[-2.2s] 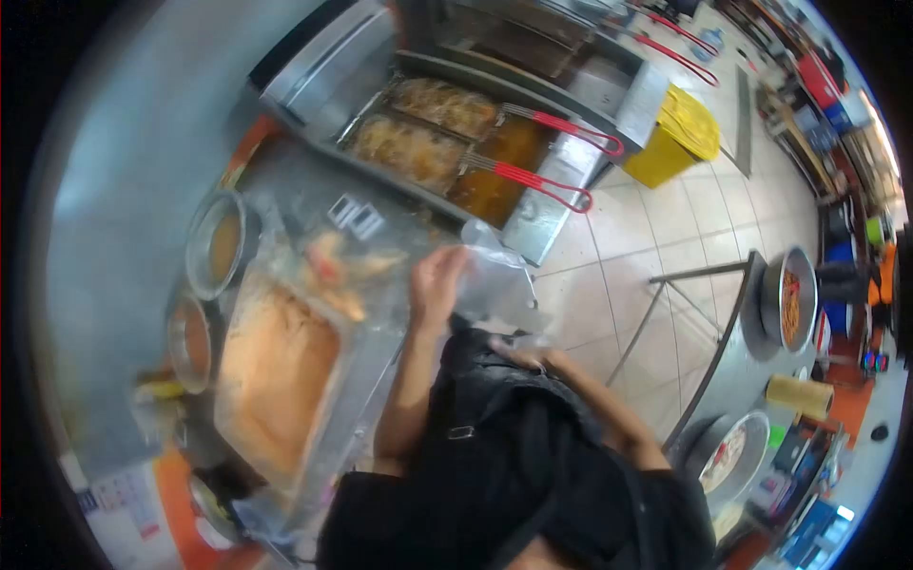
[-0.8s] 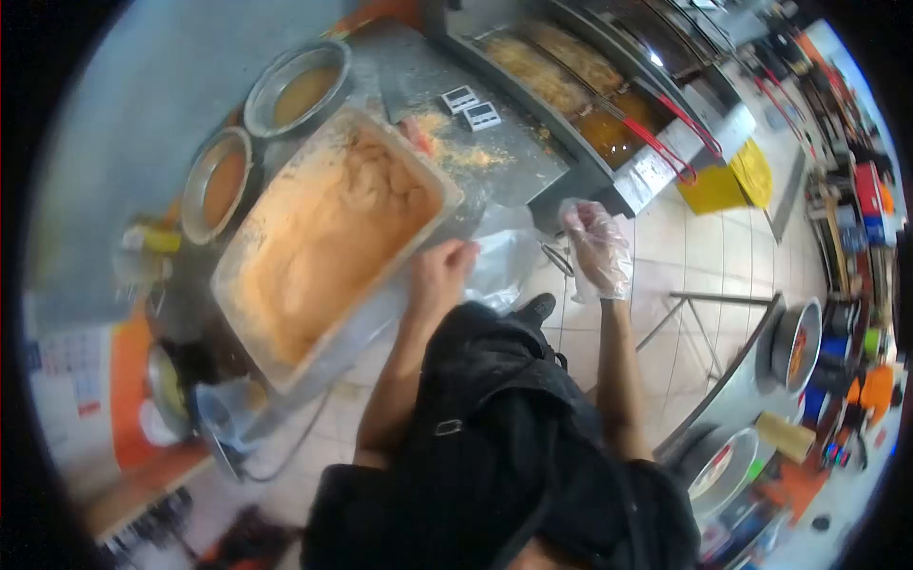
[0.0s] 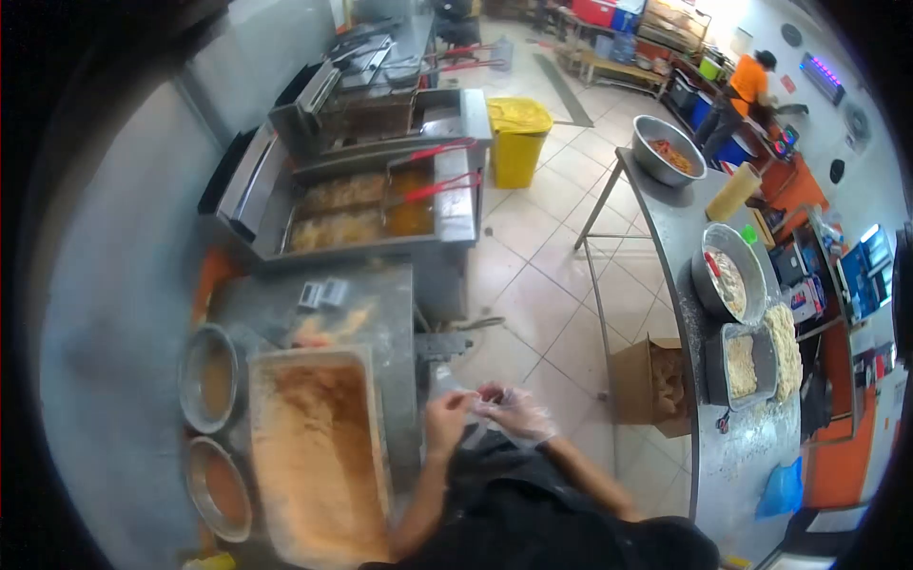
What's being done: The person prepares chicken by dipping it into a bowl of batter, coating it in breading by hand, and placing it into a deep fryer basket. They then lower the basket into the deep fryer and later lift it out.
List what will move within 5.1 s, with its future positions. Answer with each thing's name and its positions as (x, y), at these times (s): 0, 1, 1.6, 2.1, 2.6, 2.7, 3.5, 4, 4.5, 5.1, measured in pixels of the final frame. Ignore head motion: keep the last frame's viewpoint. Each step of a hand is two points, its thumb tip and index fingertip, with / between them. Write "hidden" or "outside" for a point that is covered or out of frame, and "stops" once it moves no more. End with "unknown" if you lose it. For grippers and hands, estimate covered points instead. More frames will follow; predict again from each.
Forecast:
left hand: (472, 391)/(469, 395) (552, 416)/(543, 427) (566, 423)/(551, 434) (575, 438)/(561, 446) (612, 437)/(609, 437) (643, 449)/(639, 447) (630, 434)/(617, 420) (619, 426)/(623, 411) (628, 382)/(637, 365) (735, 276)/(717, 261)
right hand: (476, 404)/(480, 391) (553, 428)/(552, 425) (566, 437)/(567, 432) (597, 428)/(597, 424) (638, 435)/(642, 427) (634, 441)/(638, 432) (631, 445)/(648, 427) (635, 449)/(656, 429) (655, 446)/(658, 431) (705, 358)/(704, 348)

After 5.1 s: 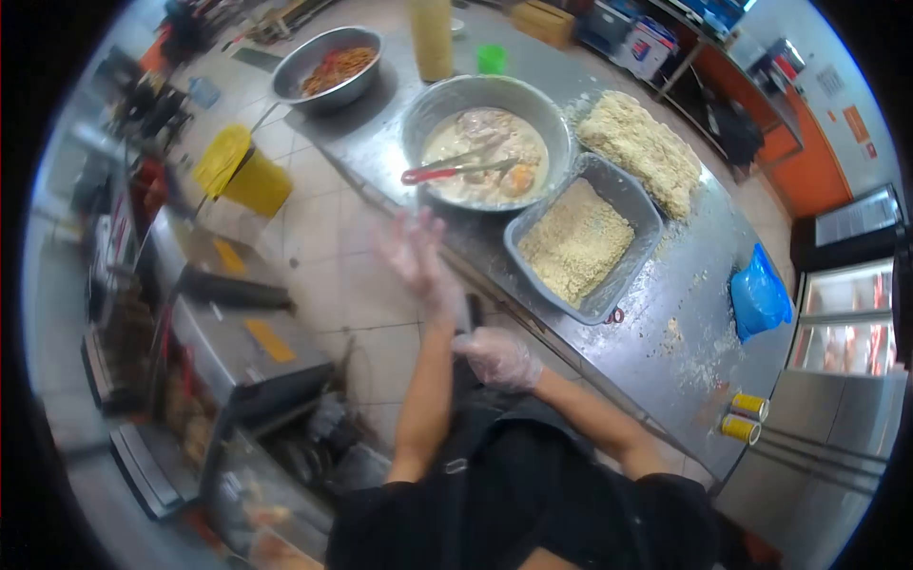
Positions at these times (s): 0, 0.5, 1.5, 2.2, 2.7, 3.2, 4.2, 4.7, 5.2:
red-handled metal tongs: (454, 167) (487, 160) (467, 152) (491, 174) (465, 184) stops
chicken piece: hidden hidden (526, 106) (623, 178) (623, 178) (623, 178) (612, 190) (592, 211) (592, 211)
left hand: (415, 230)/(396, 208) (485, 173)/(479, 175) (450, 155)/(448, 173) (479, 188)/(459, 190) (569, 223)/(553, 232) (583, 207)/(568, 221) (569, 218)/(545, 216) (577, 222)/(565, 209) (573, 231)/(589, 250)
right hand: (471, 354)/(458, 348) (568, 242)/(581, 229) (648, 261)/(652, 255) (643, 239)/(640, 238) (595, 191)/(593, 195) (592, 235)/(598, 235) (618, 208)/(622, 194) (603, 229)/(606, 230) (590, 261)/(572, 258)

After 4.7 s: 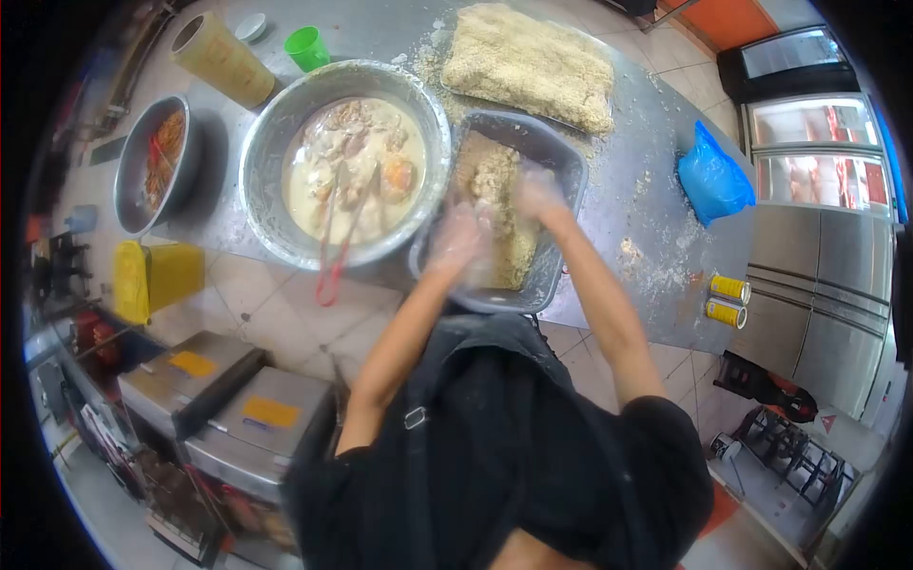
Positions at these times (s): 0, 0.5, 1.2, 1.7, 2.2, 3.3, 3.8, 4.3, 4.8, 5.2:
chicken piece: (494, 177) (494, 177) hidden hidden (496, 180) hidden (514, 194) (522, 205) (615, 65) hidden
left hand: (482, 208)/(463, 191) (482, 218)/(509, 225) (491, 260)/(476, 263) (482, 270)/(469, 272) (483, 264)/(472, 266) (465, 252)/(457, 250) (469, 262)/(463, 260) (482, 267)/(469, 254) (482, 250)/(468, 242) (480, 227)/(473, 216)
right hand: (516, 190)/(520, 186) (514, 235)/(494, 236) (479, 178)/(507, 148) (471, 185)/(489, 147) (507, 193)/(497, 155) (482, 173)/(499, 154) (487, 202)/(489, 171) (527, 222)/(520, 185) (605, 71)/(612, 52) (588, 96)/(598, 81)

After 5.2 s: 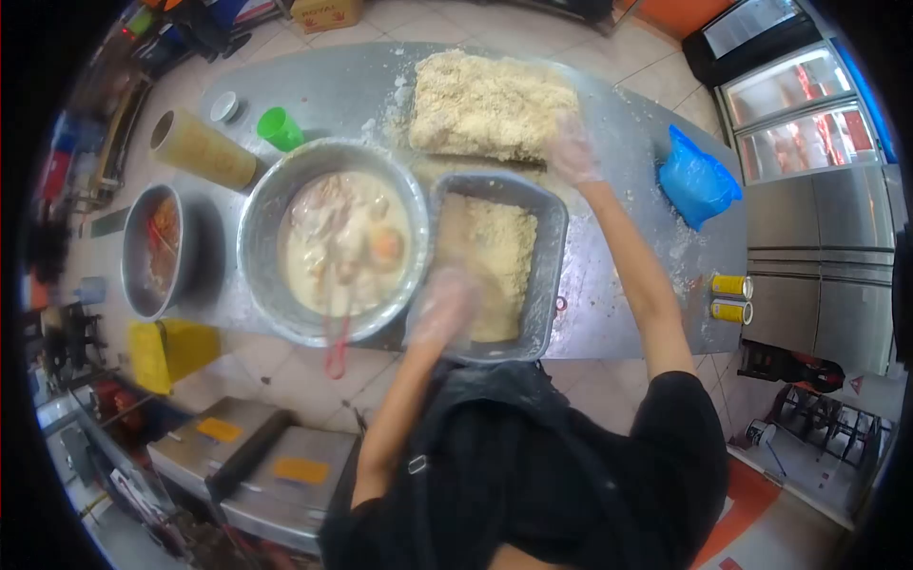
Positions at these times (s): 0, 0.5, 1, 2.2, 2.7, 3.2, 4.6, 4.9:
left hand: (468, 286)/(460, 275) (488, 244)/(473, 225) (508, 282)/(497, 281) (477, 311)/(465, 310) (489, 299)/(480, 308) (509, 258)/(505, 251) (491, 326)/(482, 320) (452, 321)/(441, 315)
right hand: (552, 133)/(560, 113) (504, 206)/(506, 192) (481, 220)/(499, 189) (502, 304)/(509, 301) (484, 302)/(491, 301) (489, 265)/(496, 249) (500, 321)/(498, 312) (504, 291)/(502, 283)

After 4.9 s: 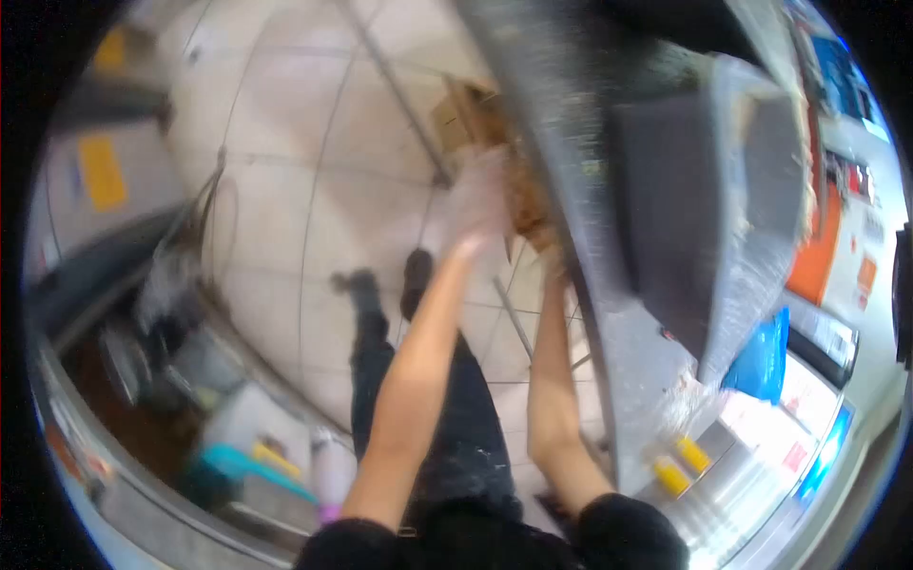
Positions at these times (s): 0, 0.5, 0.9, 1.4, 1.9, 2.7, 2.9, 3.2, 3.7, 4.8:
gray plastic breading tub: (713, 214) (713, 214) (717, 183) (715, 185) (740, 202) (747, 242) stops
left hand: (507, 184)/(496, 163) (177, 309)/(170, 277) (809, 284)/(799, 244) (680, 240)/(669, 226) (705, 262)/(693, 249) (757, 303)/(742, 295) (847, 288)/(839, 280) (858, 321)/(857, 300) (251, 502)/(226, 487) (637, 525)/(640, 512)
right hand: (550, 235)/(554, 226) (620, 469)/(611, 454) (758, 191)/(759, 161) (768, 156)/(755, 147) (780, 267)/(771, 256) (750, 280)/(744, 275) (769, 233)/(755, 233) (806, 249)/(801, 243) (686, 400)/(676, 471) (738, 474)/(749, 458)

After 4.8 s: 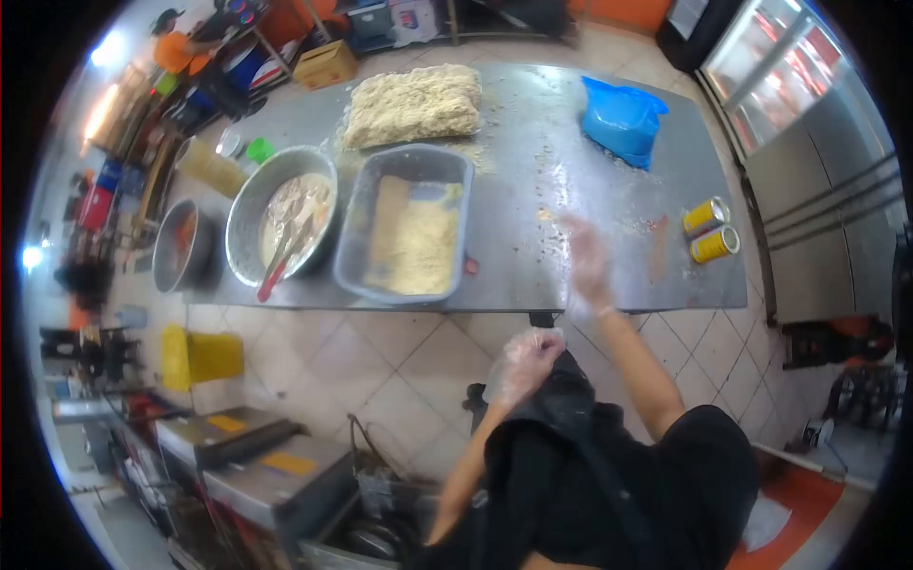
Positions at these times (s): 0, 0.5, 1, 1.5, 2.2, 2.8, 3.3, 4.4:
blue plastic bag: (622, 120) (616, 122) (553, 164) (545, 208) (545, 203) (544, 215) (545, 204) (544, 229)
left hand: (553, 342)/(547, 334) (487, 267)/(472, 258) (593, 172)/(566, 153) (536, 201)/(530, 198) (517, 205)/(514, 198) (518, 208)/(513, 205) (518, 196)/(516, 200) (504, 152)/(504, 155)
right hand: (579, 232)/(571, 216) (633, 106)/(643, 106) (586, 154)/(574, 143) (545, 193)/(536, 186) (518, 199)/(521, 196) (522, 194)/(518, 189) (518, 177)/(514, 174) (543, 172)/(540, 165)

